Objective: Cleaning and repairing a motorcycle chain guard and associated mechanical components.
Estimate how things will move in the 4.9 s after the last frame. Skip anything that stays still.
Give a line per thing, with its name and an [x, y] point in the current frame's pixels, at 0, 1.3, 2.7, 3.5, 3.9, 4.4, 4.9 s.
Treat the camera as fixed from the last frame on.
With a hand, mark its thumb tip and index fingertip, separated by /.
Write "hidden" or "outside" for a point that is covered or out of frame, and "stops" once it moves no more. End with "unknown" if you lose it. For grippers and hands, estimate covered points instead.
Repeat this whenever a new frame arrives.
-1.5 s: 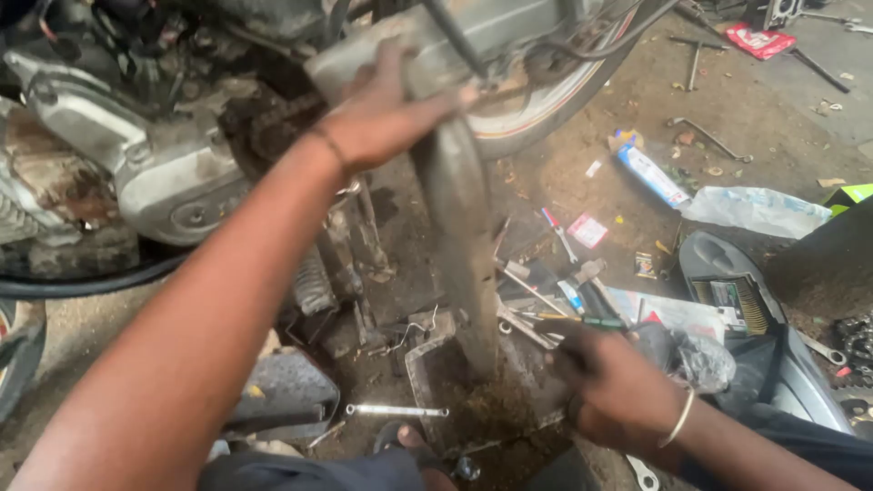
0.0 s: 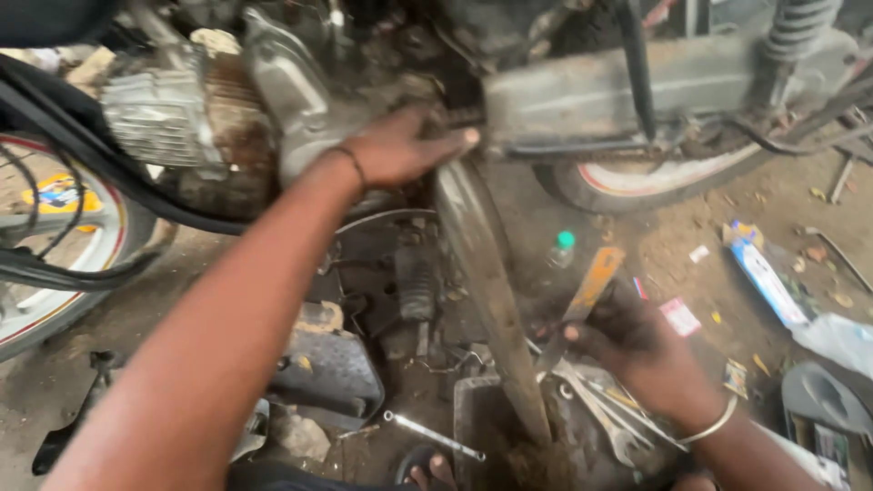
grey metal chain guard: [491, 286] [483, 279] [484, 278] [476, 287] [479, 290] [479, 291] [471, 289]
flat metal scraper blade with orange end: [580, 311] [470, 97] [496, 166] [485, 206] [489, 176] [462, 201] [486, 183]
left hand: [475, 143]/[434, 105] [463, 136]/[438, 131] [463, 138]/[443, 129] [452, 140]/[445, 130] stops
right hand: [573, 329]/[565, 310] [466, 162]/[474, 111] [495, 225]/[503, 197] [487, 247]/[485, 226] [472, 237]/[478, 213] [461, 257]/[474, 238] [469, 246]/[474, 231]

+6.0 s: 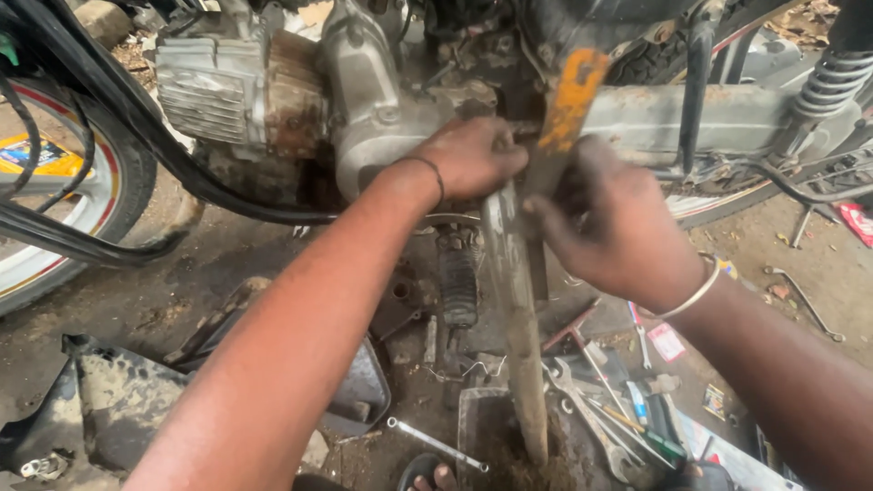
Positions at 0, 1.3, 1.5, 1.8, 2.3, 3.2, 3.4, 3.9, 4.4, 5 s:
grey metal chain guard: [517, 307] [525, 321] [520, 327] [514, 329] [504, 333] [497, 336] [494, 335] [481, 340] [480, 314] [455, 282]
flat metal scraper blade with orange end: [557, 139] [516, 226] [524, 212] [513, 226] [528, 234] [508, 272] [525, 270] [511, 371] [532, 392] [493, 348]
left hand: [521, 156]/[505, 155] [520, 176]/[519, 158] [514, 171]/[514, 139] [510, 166]/[510, 159] [509, 173]/[510, 164] [509, 173]/[511, 164] [508, 173]/[511, 164] [502, 169]/[501, 149] [500, 168]/[502, 155] [494, 162]/[483, 134]
right hand: [526, 221]/[548, 202] [529, 267]/[524, 248] [535, 262]/[531, 246] [524, 272]/[536, 258] [520, 290]/[521, 279] [513, 317]/[516, 307] [515, 320]/[518, 307] [517, 398]/[510, 380] [522, 398]/[527, 391] [477, 304]/[490, 261]

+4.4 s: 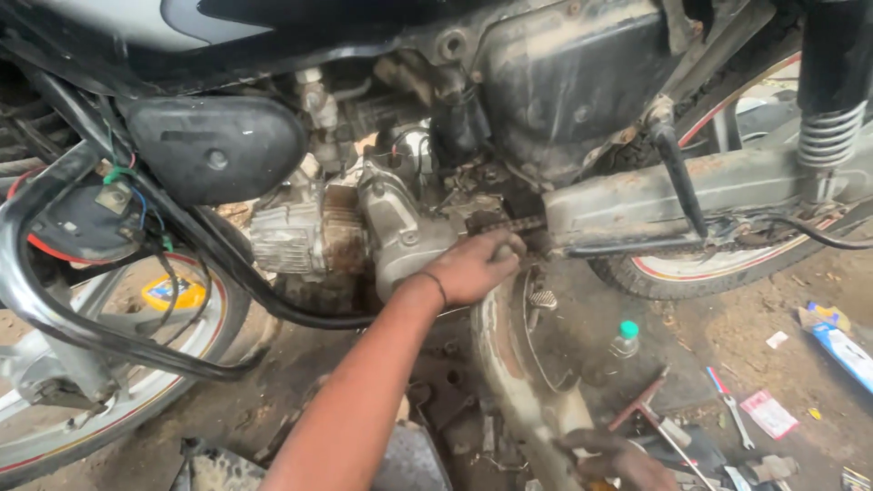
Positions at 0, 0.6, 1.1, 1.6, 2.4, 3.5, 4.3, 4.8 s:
grey metal chain guard: [521, 396] [496, 367] [486, 363] [484, 364] [481, 349] [610, 406] [610, 418] [611, 416]
flat metal scraper blade with orange end: [589, 471] [528, 429] [523, 415] [517, 414] [503, 402] [768, 285] [764, 342] [791, 319]
left hand: [516, 265]/[520, 252] [512, 260]/[503, 234] [506, 262]/[504, 249] [506, 262]/[496, 238] [505, 257]/[502, 244] [657, 294]/[686, 291] [676, 300]/[701, 276] [674, 301]/[700, 277]
right hand: [580, 477]/[585, 470] [512, 388]/[513, 350] [503, 378]/[502, 336] [497, 380]/[497, 341] [498, 375]/[498, 325] [690, 332]/[686, 308] [688, 362]/[690, 350] [693, 349]/[705, 330]

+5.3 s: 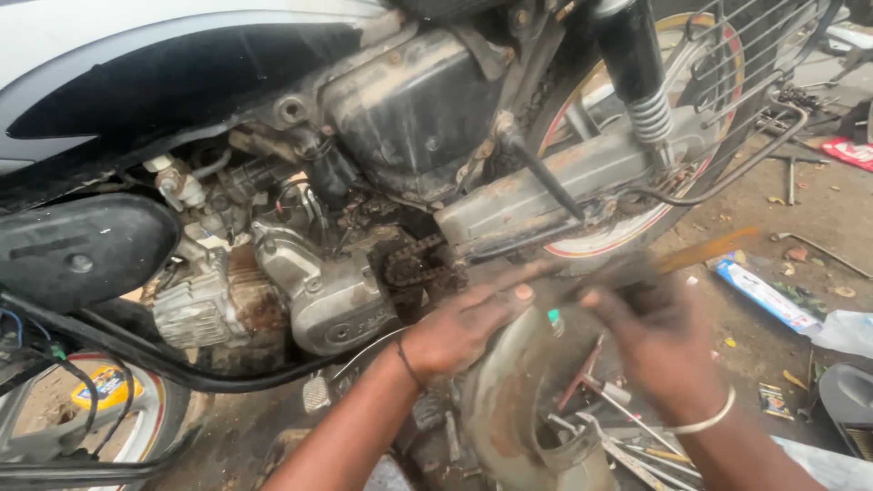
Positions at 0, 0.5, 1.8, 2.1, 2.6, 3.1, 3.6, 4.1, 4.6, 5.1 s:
grey metal chain guard: [505, 416] [514, 410] [513, 429] [514, 431] [528, 429] [562, 437] [580, 433] [548, 399] [475, 411] [463, 401]
flat metal scraper blade with orange end: [662, 266] [666, 280] [641, 315] [675, 302] [692, 323] [726, 365] [753, 398] [643, 429] [578, 447] outside
left hand: [529, 291]/[561, 264] [543, 291]/[575, 273] [545, 298]/[580, 277] [543, 298]/[579, 277] [551, 291]/[573, 272] [581, 299]/[563, 249] [598, 313]/[580, 252] [534, 271]/[530, 242] [429, 276]/[435, 272] [419, 270]/[420, 265]
right hand: [568, 319]/[569, 308] [574, 332]/[575, 324] [580, 358]/[584, 341] [597, 347]/[595, 329] [603, 355]/[608, 338] [632, 350]/[648, 337] [646, 362]/[649, 349] outside/[614, 480] [551, 434]/[554, 421] [522, 451]/[524, 425]

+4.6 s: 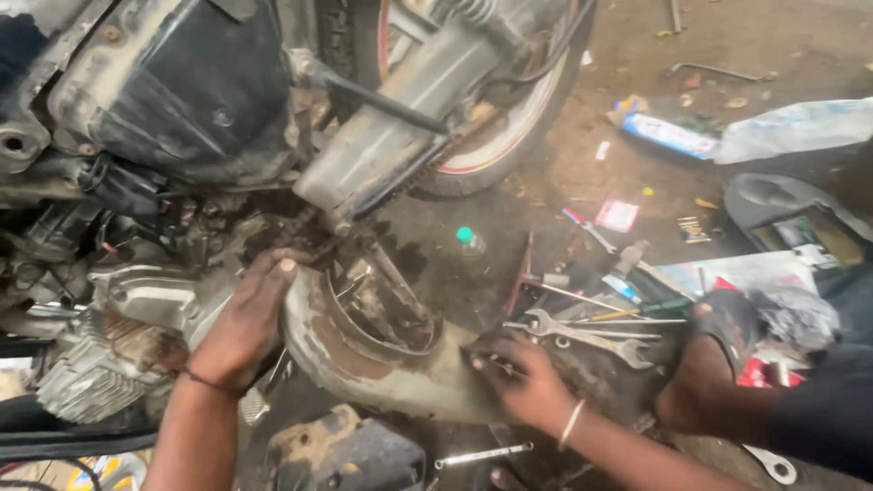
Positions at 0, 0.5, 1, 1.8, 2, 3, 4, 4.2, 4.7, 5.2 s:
grey metal chain guard: [389, 375] [381, 368] [376, 374] [383, 382] [373, 379] [370, 367] [342, 398] [348, 406] [348, 408] [337, 408]
flat metal scraper blade with orange end: [502, 366] [467, 430] [477, 416] [500, 319] [497, 331] [494, 322] [444, 316] [438, 316] [424, 318] [409, 323]
left hand: [286, 263]/[302, 254] [283, 258]/[290, 251] [283, 260]/[305, 261] [281, 260]/[302, 261] [279, 251]/[300, 249] [269, 257]/[290, 253] [228, 288]/[241, 270] [234, 296]/[249, 293] [223, 299]/[234, 286] [224, 301]/[249, 298]
right hand: [476, 364]/[474, 351] [444, 394]/[437, 370] [443, 395]/[434, 376] [471, 332]/[472, 329] [471, 332]/[474, 334] [468, 319]/[470, 317] [421, 325]/[426, 322] [416, 323]/[425, 316] [407, 326]/[419, 318] [393, 335]/[397, 325]

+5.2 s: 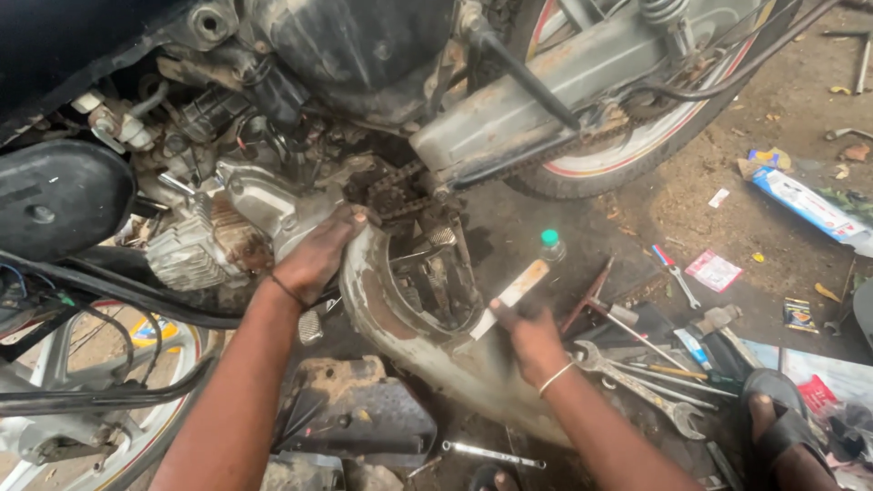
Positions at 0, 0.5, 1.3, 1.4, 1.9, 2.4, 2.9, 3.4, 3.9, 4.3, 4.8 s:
grey metal chain guard: [426, 355] [420, 339] [430, 331] [433, 322] [451, 324] [436, 303] [431, 317] [437, 338] [484, 303] [518, 292] [525, 304]
flat metal scraper blade with orange end: [510, 299] [522, 300] [558, 316] [543, 334] [502, 366] [527, 354] [539, 370] [590, 387] [636, 353] [655, 332] [647, 270]
left hand: [358, 221]/[376, 225] [356, 214]/[367, 202] [360, 200]/[360, 192] [367, 200]/[384, 196] [360, 185]/[367, 195] [364, 182]/[369, 193] [356, 203]/[363, 207] [362, 214]/[370, 210] [413, 186]/[412, 188] [473, 183]/[435, 154] [476, 177]/[444, 154]
right hand: [493, 305]/[496, 297] [503, 302]/[516, 300] [526, 317]/[534, 317] [515, 326]/[527, 328] [470, 339]/[460, 321] [494, 327]/[495, 318] [515, 356]/[509, 342] [553, 371]/[545, 369] [604, 375]/[587, 355] [614, 343]/[591, 330] [602, 296]/[585, 290]

